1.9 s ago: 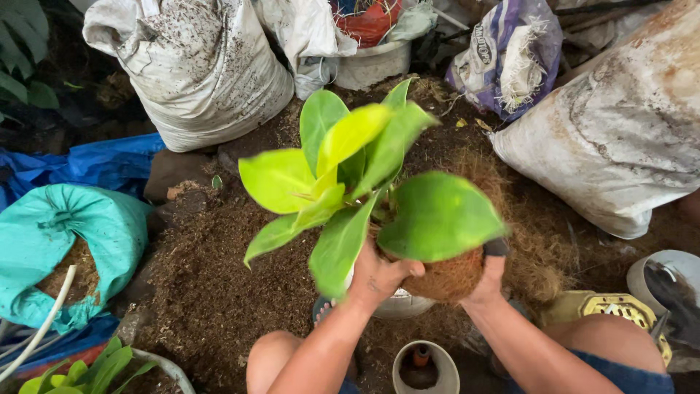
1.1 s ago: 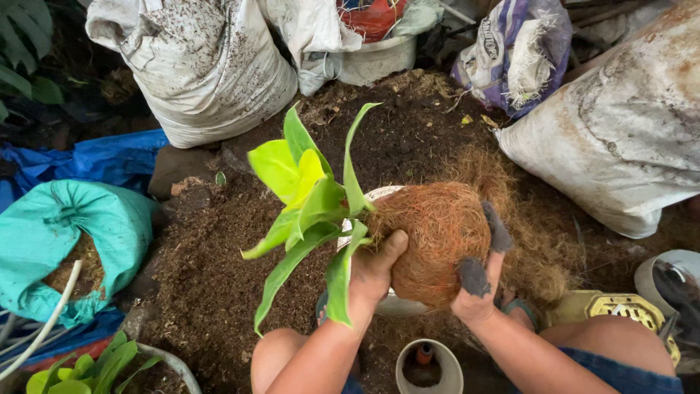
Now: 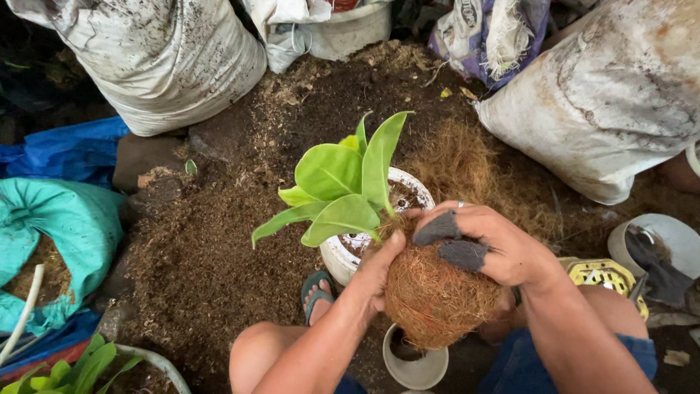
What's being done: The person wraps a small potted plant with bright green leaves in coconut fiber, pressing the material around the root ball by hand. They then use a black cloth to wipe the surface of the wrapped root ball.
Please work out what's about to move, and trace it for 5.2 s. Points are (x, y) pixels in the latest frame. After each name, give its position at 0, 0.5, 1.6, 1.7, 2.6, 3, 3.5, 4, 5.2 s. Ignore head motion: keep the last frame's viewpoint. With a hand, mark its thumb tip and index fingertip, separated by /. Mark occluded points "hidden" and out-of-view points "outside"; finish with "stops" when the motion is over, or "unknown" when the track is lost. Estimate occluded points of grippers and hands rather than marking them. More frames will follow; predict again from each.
green leafy plant with coconut fiber root ball: (432, 279) (385, 227) (334, 181) (343, 189) (349, 224) (361, 207) (379, 253) (356, 220) (368, 220)
left hand: (401, 233)/(412, 225) (350, 200)/(363, 187) (292, 158)/(301, 151) (308, 163)/(310, 153) (309, 199)/(326, 175) (339, 179)/(339, 172) (353, 221)/(369, 194) (350, 188)/(342, 166) (350, 184)/(353, 178)
right hand: (444, 255)/(424, 242) (509, 170)/(501, 151) (427, 346)/(422, 342) (441, 370)/(428, 359) (415, 261)/(412, 257) (443, 364)/(442, 344) (428, 175)/(415, 158) (430, 351)/(413, 326) (424, 344)/(417, 331)

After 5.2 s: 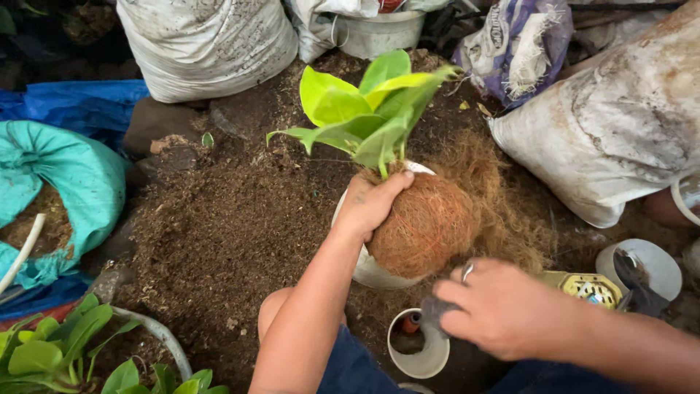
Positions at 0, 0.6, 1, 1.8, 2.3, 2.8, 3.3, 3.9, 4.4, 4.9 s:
green leafy plant with coconut fiber root ball: (418, 212) (440, 252) (434, 252) (404, 184) (418, 215) (433, 266) (426, 259) (433, 252) (408, 211) (421, 225)
left hand: (409, 175)/(407, 171) (433, 213)/(445, 201) (416, 210)/(438, 198) (379, 153)/(379, 149) (415, 177)/(414, 173) (434, 229)/(438, 199) (433, 229)/(435, 202) (417, 212)/(433, 196) (399, 176)/(401, 168) (403, 188)/(412, 177)
right hand: (468, 333)/(465, 319) (475, 192)/(474, 194) (479, 199)/(472, 201) (418, 292)/(416, 288) (489, 239)/(469, 222) (502, 253)/(499, 256) (561, 286)/(551, 272) (465, 207)/(462, 191) (491, 338)/(470, 311) (426, 253)/(415, 234)

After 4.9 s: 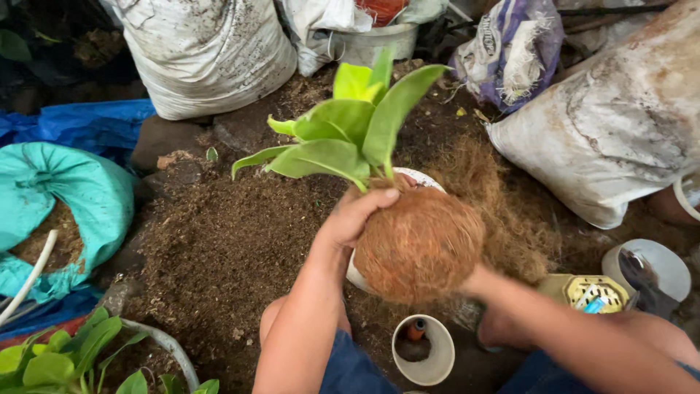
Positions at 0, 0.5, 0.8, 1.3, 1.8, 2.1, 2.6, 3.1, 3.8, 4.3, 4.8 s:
green leafy plant with coconut fiber root ball: (413, 230) (427, 250) (416, 239) (428, 254) (403, 219) (429, 253) (445, 252) (459, 264) (406, 203) (441, 244) (408, 211)
left hand: (394, 195)/(403, 183) (413, 212)/(414, 191) (394, 203)/(407, 187) (412, 216)/(419, 195) (381, 187)/(394, 177) (410, 212)/(424, 199) (426, 210)/(421, 210) (433, 233)/(439, 211) (387, 178)/(385, 165) (423, 212)/(424, 188) (397, 185)/(388, 170)
right hand: (423, 258)/(412, 239) (491, 239)/(472, 220) (422, 253)/(412, 239) (491, 213)/(467, 199) (454, 338)/(442, 322) (479, 218)/(459, 204) (451, 215)/(447, 207) (501, 187)/(498, 177) (454, 331)/(443, 322) (452, 188)/(442, 173) (464, 294)/(444, 276)

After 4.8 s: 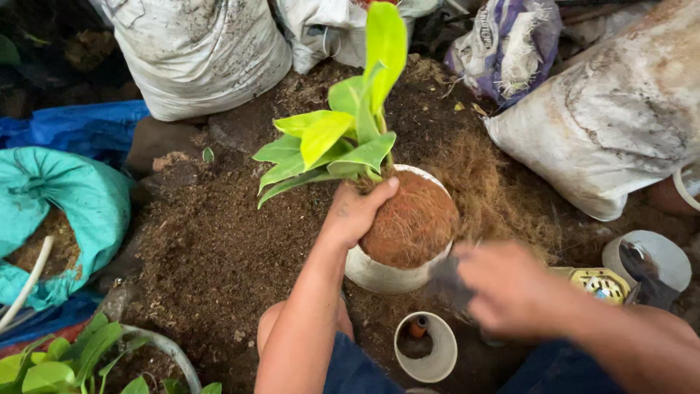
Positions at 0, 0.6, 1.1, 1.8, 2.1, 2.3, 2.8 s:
green leafy plant with coconut fiber root ball: (406, 210) (424, 225) (413, 223) (419, 222) (402, 206) (415, 231) (425, 230)
left hand: (394, 183)/(385, 169) (401, 193)/(407, 182) (410, 196)/(402, 181) (386, 182)/(397, 169) (380, 175)/(378, 162) (399, 194)/(398, 176) (396, 195)/(403, 179)
right hand: (463, 291)/(443, 274) (428, 254)/(421, 246) (477, 254)/(450, 230) (441, 276)/(446, 279) (464, 352)/(448, 332) (499, 283)/(464, 254) (431, 243)/(424, 242)

